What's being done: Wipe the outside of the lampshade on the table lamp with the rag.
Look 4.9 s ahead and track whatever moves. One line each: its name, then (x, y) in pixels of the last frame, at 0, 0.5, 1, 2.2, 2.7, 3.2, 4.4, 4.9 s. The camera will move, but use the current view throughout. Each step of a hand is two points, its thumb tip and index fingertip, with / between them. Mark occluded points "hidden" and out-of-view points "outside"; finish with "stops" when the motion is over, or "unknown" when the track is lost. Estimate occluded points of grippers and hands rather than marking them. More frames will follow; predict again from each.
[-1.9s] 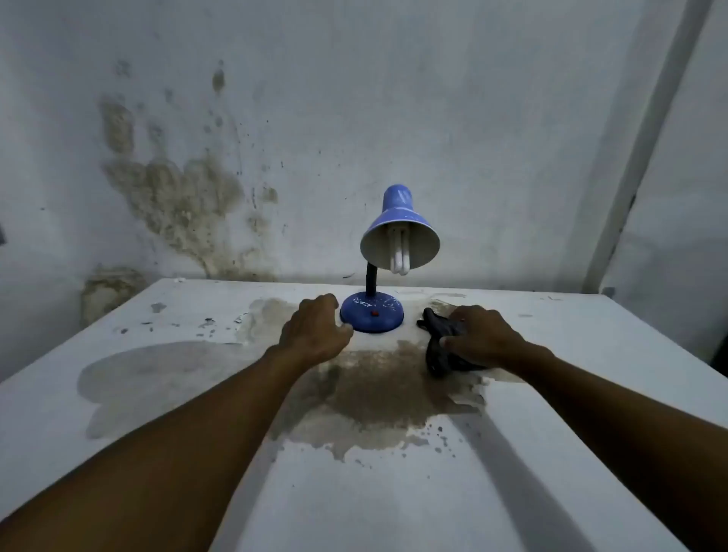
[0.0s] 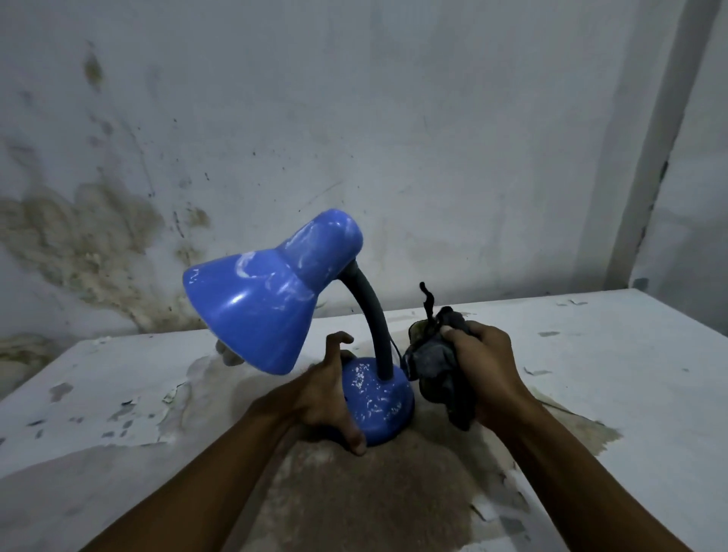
blue table lamp: (298, 294) (290, 302) (286, 297) (276, 304) (264, 305) (283, 305) (282, 298) (280, 288)
dark grey and green rag: (438, 362) (414, 318) (404, 293) (312, 253) (286, 280) (304, 256) (321, 250) (318, 315)
left hand: (372, 443)/(361, 342) (377, 467)/(382, 365) (368, 445)/(342, 320) (232, 307)/(224, 247) (244, 300)/(223, 241) (247, 299)/(225, 243) (244, 303)/(224, 244) (259, 295)/(224, 243)
right hand: (446, 329)/(432, 336) (417, 280)/(405, 283) (410, 252)/(396, 257) (333, 184)/(326, 204) (274, 246)/(282, 231) (296, 190)/(314, 222) (333, 181)/(350, 221) (337, 272)/(328, 275)

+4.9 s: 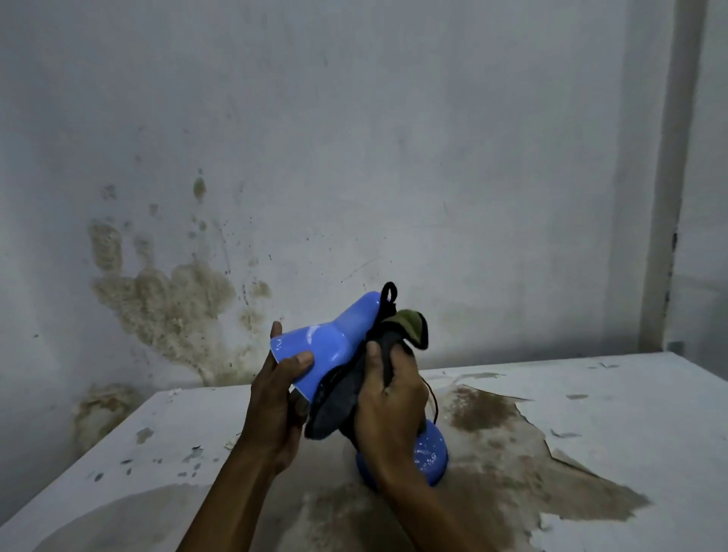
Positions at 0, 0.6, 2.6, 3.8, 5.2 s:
blue table lamp: (330, 353) (335, 348) (360, 358) (356, 353) (367, 366)
dark grey and green rag: (358, 376) (367, 366) (380, 412) (366, 414) (356, 357)
left hand: (317, 360)/(289, 317) (327, 361)/(296, 315) (339, 361)/(303, 329) (343, 361)/(313, 329) (355, 366)/(340, 343)
right hand: (373, 342)/(366, 343) (369, 335)/(365, 314) (383, 342)/(351, 367) (396, 346)/(366, 354) (320, 310)/(342, 360)

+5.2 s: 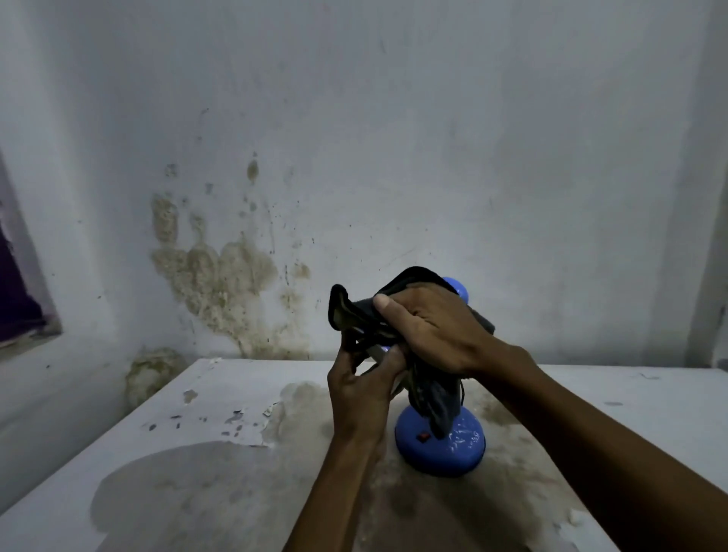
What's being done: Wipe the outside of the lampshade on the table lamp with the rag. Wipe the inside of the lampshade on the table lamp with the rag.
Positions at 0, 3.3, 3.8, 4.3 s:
blue table lamp: (415, 347) hidden (485, 345) (485, 345)
dark grey and green rag: (409, 336) hidden hidden (395, 455)

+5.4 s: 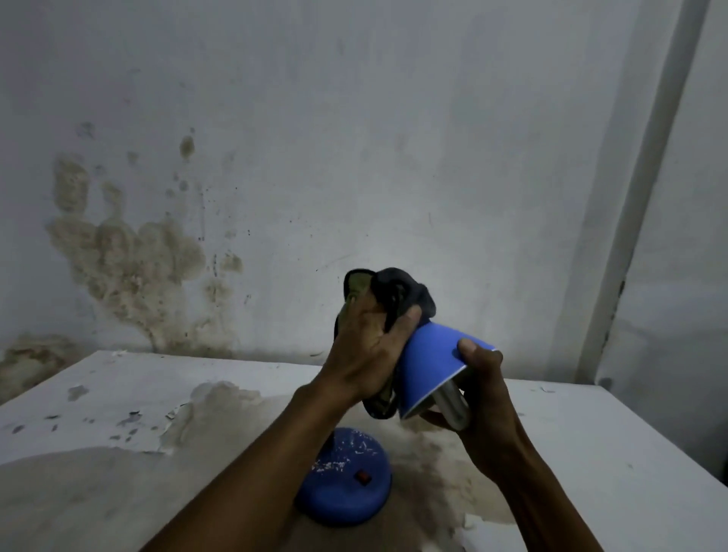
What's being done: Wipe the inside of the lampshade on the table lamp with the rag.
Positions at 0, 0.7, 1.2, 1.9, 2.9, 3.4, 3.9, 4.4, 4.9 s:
blue table lamp: (423, 359) (427, 360) (431, 375) (432, 375) (424, 378) (418, 364) (414, 362) (408, 356) (406, 355)
dark grey and green rag: (387, 319) (397, 318) (408, 341) (419, 341) (409, 344) (398, 295) (356, 357) (342, 335) (383, 452)
left hand: (416, 308)/(422, 297) (423, 299)/(426, 301) (436, 335)/(441, 306) (453, 320)/(463, 322) (440, 307)/(432, 322) (386, 259)/(397, 286) (339, 309)/(356, 332) (368, 300)/(383, 312) (355, 374)/(390, 374)
right hand: (457, 350)/(441, 347) (465, 340)/(436, 339) (469, 340)/(435, 345) (467, 341)/(436, 341) (452, 362)/(449, 332) (462, 352)/(443, 345) (460, 354)/(439, 346) (450, 341)/(441, 343) (445, 350)/(436, 346)

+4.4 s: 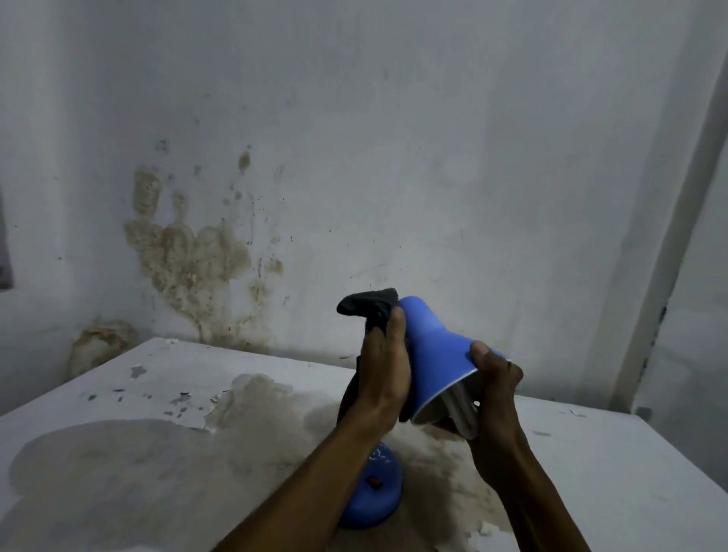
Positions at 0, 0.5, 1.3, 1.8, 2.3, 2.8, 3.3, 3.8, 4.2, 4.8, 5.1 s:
dark grey and green rag: (373, 336) (405, 444) (405, 451) (411, 458) (405, 429) (404, 433) (393, 427) (332, 398) (375, 359) (357, 410) (355, 402)
left hand: (398, 305)/(412, 318) (383, 371)/(415, 374) (385, 371)/(417, 376) (387, 379)/(419, 392) (390, 356)/(414, 382) (381, 361)/(407, 367) (365, 357)/(391, 361) (297, 336)/(329, 346) (372, 317)/(383, 351) (350, 371)/(367, 391) (357, 363)/(367, 385)
right hand: (472, 347)/(464, 351) (467, 354)/(459, 353) (436, 372)/(472, 347) (433, 384)/(482, 354) (441, 374)/(485, 353) (441, 368)/(482, 349) (427, 368)/(475, 352) (433, 363)/(477, 349) (434, 366)/(477, 352) stops

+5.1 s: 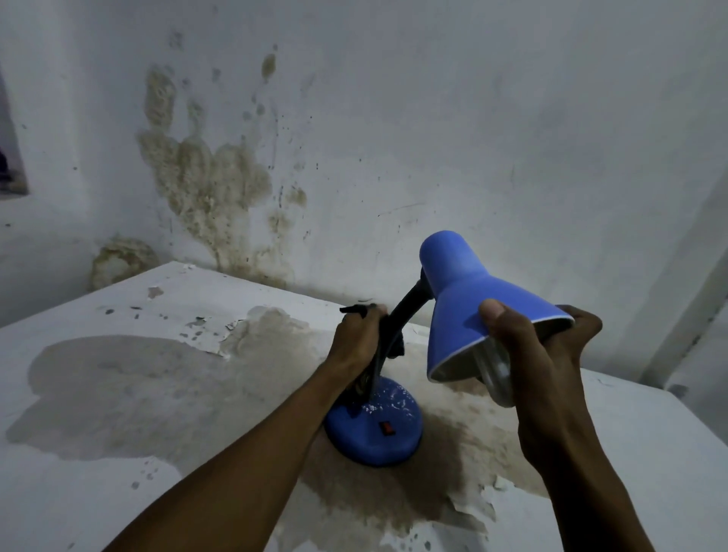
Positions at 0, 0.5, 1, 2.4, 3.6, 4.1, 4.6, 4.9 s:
blue table lamp: (464, 305) (463, 307) (436, 310) (429, 289) (416, 293) (415, 291) (415, 289) (427, 291)
dark grey and green rag: (375, 345) (406, 319) (366, 348) (325, 326) (488, 412) (512, 400) (540, 386) (466, 353)
left hand: (382, 305)/(391, 329) (409, 273)/(418, 310) (351, 288)/(362, 303) (341, 204)/(349, 253) (513, 387)/(523, 414) unknown
right hand: (496, 314)/(538, 302) (489, 302)/(538, 306) (458, 298)/(510, 311) (462, 166)/(449, 261) (502, 190)/(443, 251) unknown

